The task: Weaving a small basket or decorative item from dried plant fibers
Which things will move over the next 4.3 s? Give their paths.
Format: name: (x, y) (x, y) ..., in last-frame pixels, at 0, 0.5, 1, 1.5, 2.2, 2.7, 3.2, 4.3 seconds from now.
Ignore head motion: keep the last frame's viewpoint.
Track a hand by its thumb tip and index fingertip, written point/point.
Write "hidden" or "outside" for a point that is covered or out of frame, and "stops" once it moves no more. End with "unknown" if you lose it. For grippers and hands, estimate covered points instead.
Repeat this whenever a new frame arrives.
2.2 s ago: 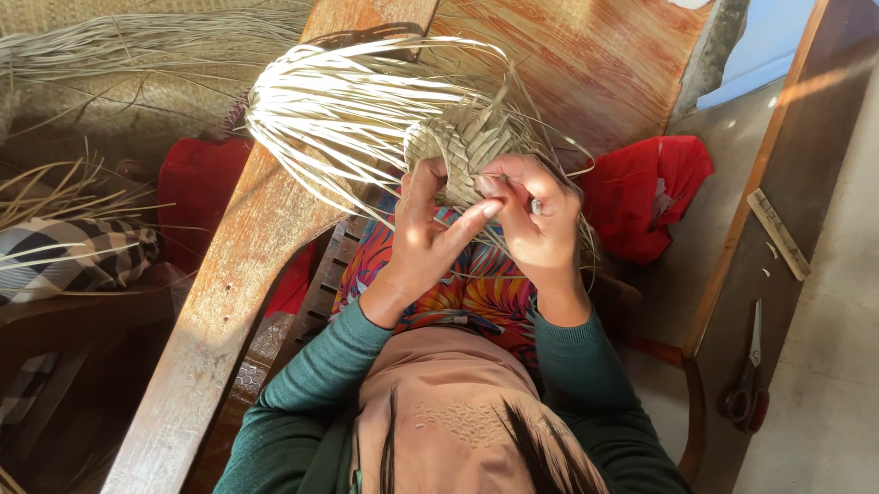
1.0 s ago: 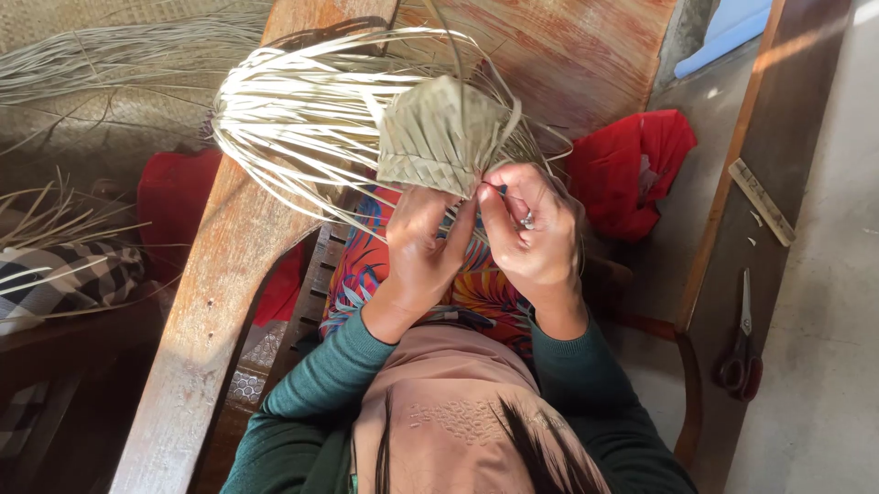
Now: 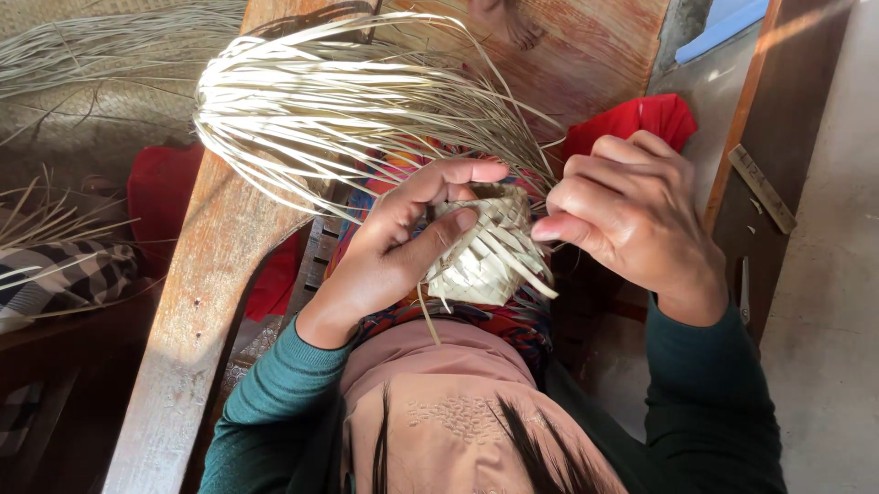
small woven basket: (478, 244) (491, 237) (495, 244) (509, 244) (524, 177) (526, 158) (502, 173) (494, 178)
white-handled weaving tool: (618, 204) (694, 142) (685, 145) (686, 159) (587, 213) (601, 209) (569, 209) (589, 196)
left hand: (474, 216)/(503, 170) (483, 207)/(512, 163) (493, 207)/(516, 165) (516, 236)/(533, 176) (528, 225)/(548, 211) (541, 209)/(541, 197) (531, 208)/(528, 210) (518, 216)/(500, 161)
right hand: (530, 226)/(574, 209) (517, 199)/(562, 202) (501, 213)/(555, 203) (526, 223)/(563, 223) (556, 213)/(576, 216) (560, 213)/(589, 210) (551, 212)/(560, 219) (550, 204)/(562, 209)

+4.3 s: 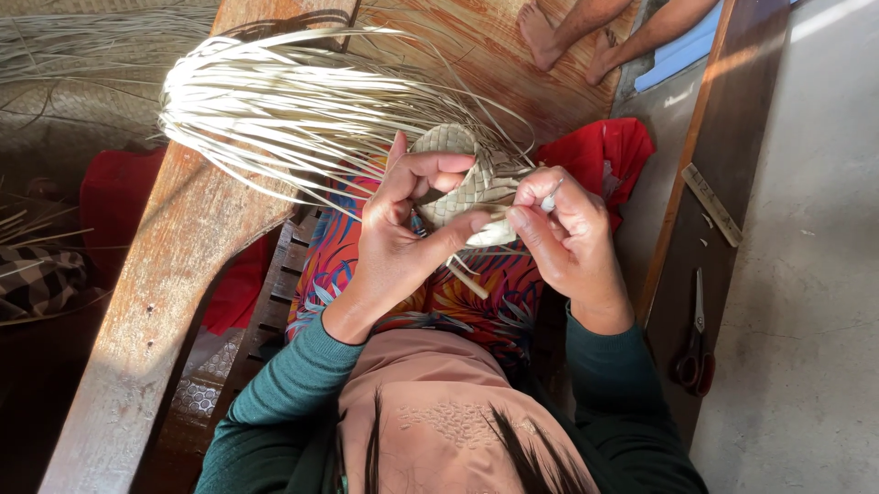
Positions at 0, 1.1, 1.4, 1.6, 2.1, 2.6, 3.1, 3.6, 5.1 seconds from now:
small woven basket: (460, 181) (439, 180) (449, 172) (450, 170) (490, 198) (539, 231) (619, 248) (692, 196) (634, 266)
tied bundle of dried fibers: (295, 113) (295, 113) (295, 113) (295, 113) (295, 113) (295, 113) (295, 113) (377, 57) (401, 396)
white-handled weaving tool: (549, 200) (523, 204) (529, 202) (523, 207) (518, 270) (530, 302) (606, 319) (659, 273) (609, 350)
left hand: (482, 217)/(465, 163) (471, 211)/(453, 213) (459, 208)/(452, 213) (449, 197)/(446, 194) (497, 213)/(486, 231) (533, 284)/(551, 185) (398, 106)/(433, 69) (392, 33)/(387, 30) (411, 382)/(416, 393)
right hand: (513, 208)/(524, 212) (486, 204)/(490, 213) (491, 205)/(499, 209) (481, 209)/(489, 213) (496, 225)/(505, 193) (561, 254)/(544, 253) (650, 264)/(626, 265) (677, 259)/(696, 222) (638, 256)/(576, 261)

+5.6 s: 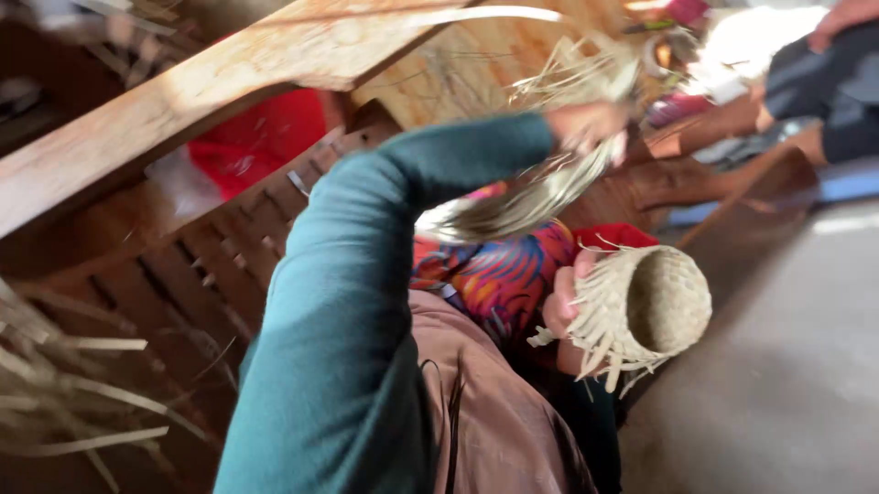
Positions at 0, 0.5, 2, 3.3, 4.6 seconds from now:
small woven basket: (646, 309) (679, 337) (492, 228) (466, 182) (458, 159)
tied bundle of dried fibers: (563, 172) (716, 136) (306, 164) (326, 155) (326, 155)
white-handled weaving tool: (543, 336) (584, 349) (490, 287) (461, 239) (641, 212)
left hand: (624, 145)/(620, 163) outside/(821, 117) (281, 124)/(283, 120) (328, 184)/(341, 108) (449, 154)/(447, 166)
right hand: (620, 239)/(572, 225) (703, 312)/(653, 292) (507, 233)/(489, 251) (484, 201)/(468, 202) (664, 219)/(650, 233)

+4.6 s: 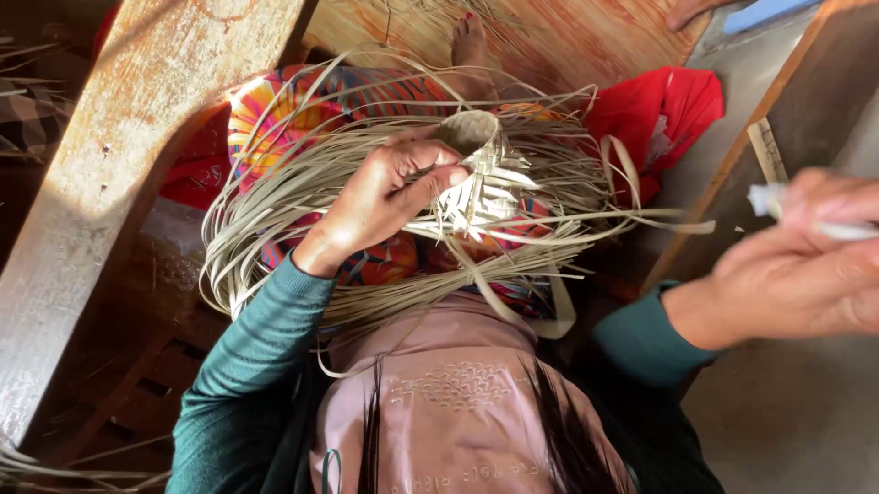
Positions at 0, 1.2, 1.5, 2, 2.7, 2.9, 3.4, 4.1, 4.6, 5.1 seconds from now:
small woven basket: (474, 172) (485, 187) (483, 187) (488, 195) (502, 210) (499, 211) (484, 202) (509, 160) (552, 200) (686, 256)
tied bundle of dried fibers: (288, 220) (288, 220) (288, 220) (288, 220) (288, 220) (288, 220) (288, 220) (288, 220) (372, 191) (446, 207)
white-handled weaving tool: (810, 213) (558, 176) (599, 191) (552, 193) (564, 195) (559, 218) (543, 226) (541, 202) hidden hidden
left hand: (461, 175)/(462, 182) (480, 184)/(479, 192) (461, 177)/(459, 184) (459, 168)/(460, 198) (479, 174)/(482, 202) (484, 182)/(481, 215) (474, 177)/(465, 220) (471, 218)/(497, 209) (398, 195)/(339, 138) (458, 198)/(469, 166)
right hand: outside/(820, 230) (533, 197)/(525, 167) (648, 178)/(644, 143) (557, 199)/(567, 175) (570, 207)/(580, 176) (564, 206)/(533, 184) (546, 216)/(508, 195) (567, 214)/(547, 186) (612, 229)/(632, 199) (708, 251)/(703, 232)

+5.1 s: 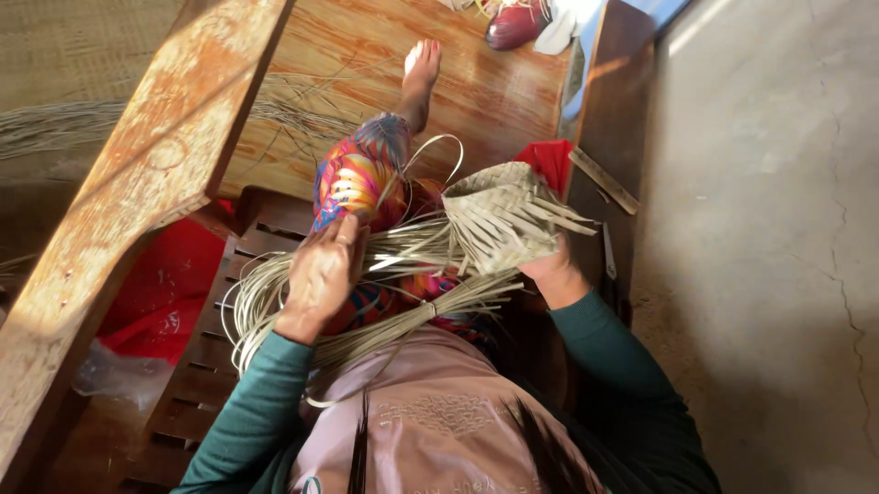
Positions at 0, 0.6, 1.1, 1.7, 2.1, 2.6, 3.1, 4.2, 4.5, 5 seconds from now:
small woven basket: (501, 220) (409, 233) (408, 218) (412, 216) (397, 227) (389, 244) (391, 213) (406, 221) (409, 230) (376, 213)
tied bundle of dried fibers: (364, 268) (318, 215) stops
white-handled weaving tool: hidden (447, 248) hidden hidden hidden hidden (423, 258) hidden hidden (411, 250)
left hand: (353, 241)/(356, 217) (391, 288)/(361, 188) (427, 261)/(389, 182) (415, 269)/(397, 190) (412, 284)/(400, 205) (394, 291)/(389, 226) (366, 237)/(356, 184) (434, 262)/(401, 192) (425, 268)/(399, 201) (360, 227)/(340, 201)
right hand: (512, 211)/(502, 200) (447, 250)/(446, 235) (442, 230)/(437, 199) (427, 239)/(425, 208) (403, 256)/(405, 250) (419, 217)/(407, 198) (421, 214)/(415, 180) (426, 220)/(424, 223) (432, 222)/(433, 240) (396, 263)/(417, 242)

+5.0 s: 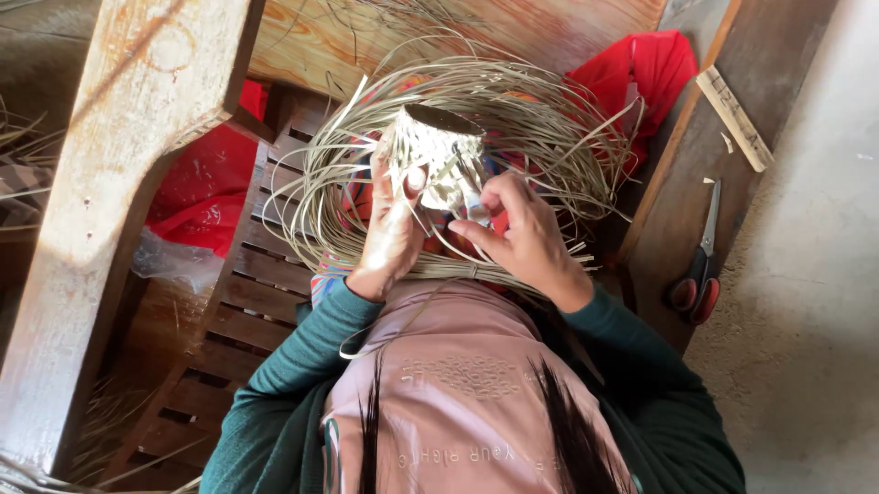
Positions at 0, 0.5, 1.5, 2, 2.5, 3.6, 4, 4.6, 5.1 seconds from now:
small woven basket: (437, 155) (453, 170) (400, 176) (393, 178) (402, 175) (387, 164) (383, 164) (392, 159) (388, 156)
white-handled weaving tool: (477, 213) (496, 196) (425, 203) (417, 205) (429, 207) (426, 183) (412, 188) (427, 183) (432, 184)
left hand: (416, 172)/(392, 130) (405, 222)/(393, 176) (391, 176)/(377, 166) (402, 193)/(396, 185) (414, 185)/(412, 180) (372, 175)/(368, 175) (364, 169)/(360, 167) (374, 171)/(371, 164) (366, 172)/(367, 167)
right hand: (457, 226)/(486, 203) (492, 206)/(486, 174) (422, 215)/(414, 193) (426, 209)/(413, 191) (428, 191)/(426, 173) (416, 194)/(418, 171) (409, 193)/(404, 166) (419, 186)/(429, 183) (416, 180)/(426, 177)

